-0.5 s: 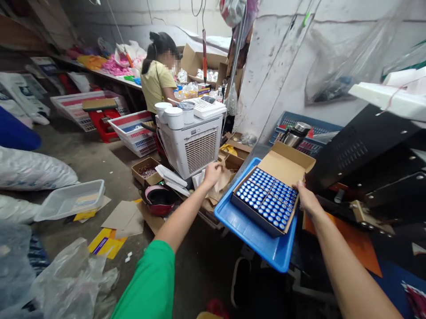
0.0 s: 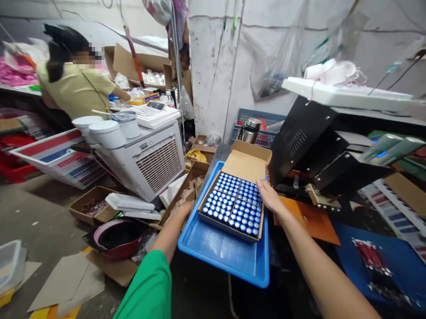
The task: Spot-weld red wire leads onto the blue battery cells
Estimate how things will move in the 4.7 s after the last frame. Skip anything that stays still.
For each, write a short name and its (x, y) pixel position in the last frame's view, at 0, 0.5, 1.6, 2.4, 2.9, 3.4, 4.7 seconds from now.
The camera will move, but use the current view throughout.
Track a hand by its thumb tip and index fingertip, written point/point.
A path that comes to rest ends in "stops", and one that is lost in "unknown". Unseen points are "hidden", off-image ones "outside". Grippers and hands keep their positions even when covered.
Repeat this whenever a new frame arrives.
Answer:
cardboard cross divider: (235, 199) (235, 199) (233, 196) (237, 192) (203, 155) hidden hidden
right hand: (255, 181)/(251, 186) (250, 181)/(249, 181) (257, 172)/(249, 178) (261, 169)/(251, 178) (261, 177)/(254, 185) (255, 183)/(256, 179) (256, 172)/(255, 178)

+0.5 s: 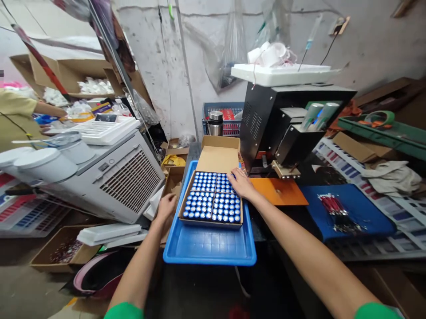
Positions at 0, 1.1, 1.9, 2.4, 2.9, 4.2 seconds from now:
cardboard cross divider: (214, 196) (212, 194) (215, 189) (167, 164) hidden hidden
left hand: (174, 189)/(176, 190) (207, 189)/(207, 190) (215, 186)/(210, 188) (164, 171)/(164, 172) (171, 190)/(174, 191) (198, 164)/(195, 172)
right hand: (227, 174)/(227, 174) (230, 165)/(226, 172) (233, 161)/(228, 171) (235, 168)/(232, 177) (232, 175)/(233, 171) (230, 165)/(231, 170)

